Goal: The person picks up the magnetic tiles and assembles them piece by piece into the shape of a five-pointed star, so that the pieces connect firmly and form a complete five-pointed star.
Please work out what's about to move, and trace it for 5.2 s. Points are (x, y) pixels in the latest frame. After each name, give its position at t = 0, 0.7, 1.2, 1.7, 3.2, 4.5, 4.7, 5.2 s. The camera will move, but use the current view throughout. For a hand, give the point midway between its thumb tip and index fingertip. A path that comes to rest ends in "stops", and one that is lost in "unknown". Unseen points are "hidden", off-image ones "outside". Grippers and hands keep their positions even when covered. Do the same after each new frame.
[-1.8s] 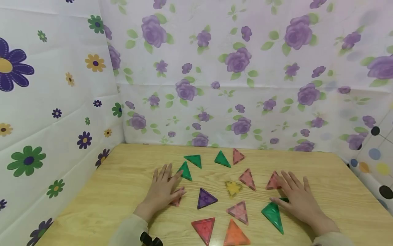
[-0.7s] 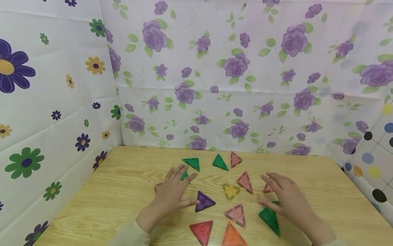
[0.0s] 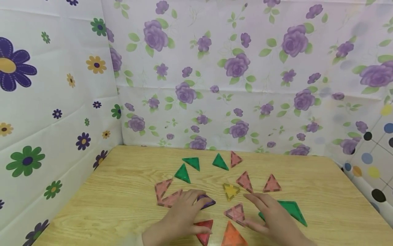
red triangle tile: (204, 234) (205, 230) (205, 230) (207, 230) (209, 228) stops
orange triangle tile: (233, 237) (231, 236) (230, 236) (227, 236) (221, 234) stops
pale pink patterned triangle tile: (236, 214) (236, 214) (236, 214) (236, 214) (236, 214) (234, 216) (233, 217) (229, 224)
left hand: (209, 211) (207, 230) (207, 230) (208, 231) (209, 231) (210, 228) stops
right hand: (239, 205) (226, 228) (223, 232) (221, 232) (223, 219) (228, 215) (228, 217) (225, 221)

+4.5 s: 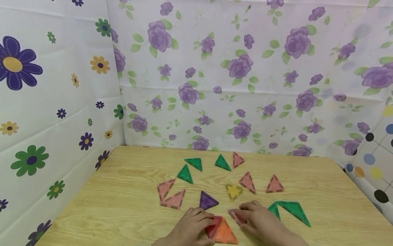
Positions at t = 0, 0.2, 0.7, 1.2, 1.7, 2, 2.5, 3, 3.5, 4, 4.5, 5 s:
pale pink patterned triangle tile: (238, 217) (237, 218) (233, 224) (233, 225) stops
purple triangle tile: (207, 200) (207, 200) (207, 200) (207, 200) (210, 202) (210, 203) (210, 203) (212, 207) (213, 210) stops
left hand: (214, 228) (214, 228) (214, 228) (215, 226) (211, 212) (211, 208) (211, 210) (211, 212) (213, 218) (215, 220) stops
right hand: (232, 216) (231, 218) (229, 221) (227, 225) (228, 226) (228, 225) (228, 225) (228, 225) (227, 225) (228, 225) (232, 212) (230, 193)

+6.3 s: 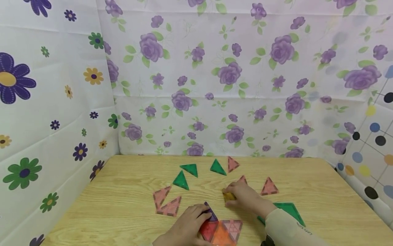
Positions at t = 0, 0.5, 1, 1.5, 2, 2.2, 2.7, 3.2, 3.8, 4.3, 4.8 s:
yellow triangle tile: (229, 196) (229, 199) (229, 203) (229, 207) (228, 213) (229, 213) (228, 213) (229, 213) stops
right hand: (221, 196) (223, 197) (223, 201) (223, 205) (223, 209) (223, 209) (226, 211) (227, 213) (238, 197) (248, 183) (258, 179)

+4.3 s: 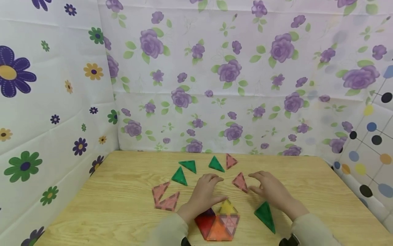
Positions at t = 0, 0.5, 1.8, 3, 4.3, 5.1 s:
left hand: (223, 186) (235, 182) (244, 181) (246, 185) (263, 208) (270, 217)
right hand: (245, 180) (256, 177) (252, 181) (247, 182) (270, 199) (276, 206)

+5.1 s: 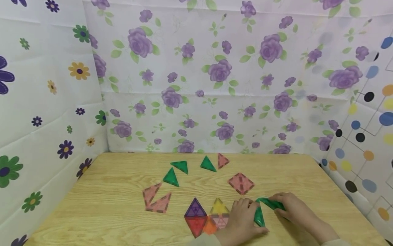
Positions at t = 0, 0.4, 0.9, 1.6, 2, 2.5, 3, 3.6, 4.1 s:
large green triangle tile: (274, 205) (274, 207) (271, 212) (268, 212) (269, 212) (266, 211) (266, 211) (266, 211) hidden
left hand: (261, 215) (260, 215) (260, 215) (260, 216) (262, 216) (258, 206) (237, 187) (219, 170) (211, 164)
right hand: (267, 204) (266, 205) (263, 208) (262, 211) (262, 209) (258, 193) (253, 177) (238, 163) (226, 162)

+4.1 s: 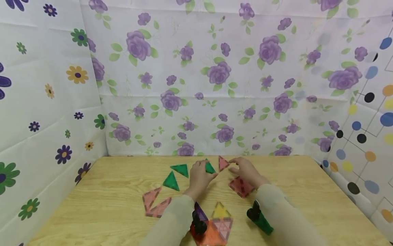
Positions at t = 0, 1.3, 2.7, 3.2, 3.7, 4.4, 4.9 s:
small green triangle tile: (209, 167) (210, 168) (210, 175) (210, 178) (212, 182) stops
small pink triangle tile: (223, 163) (221, 163) (221, 172) (219, 176) (218, 180) (219, 182) (219, 184)
left hand: (212, 166) (210, 166) (210, 172) (210, 177) (211, 183) (211, 184) (208, 182)
right hand: (226, 164) (218, 170) (218, 177) (218, 181) (216, 187) (218, 190) (217, 186)

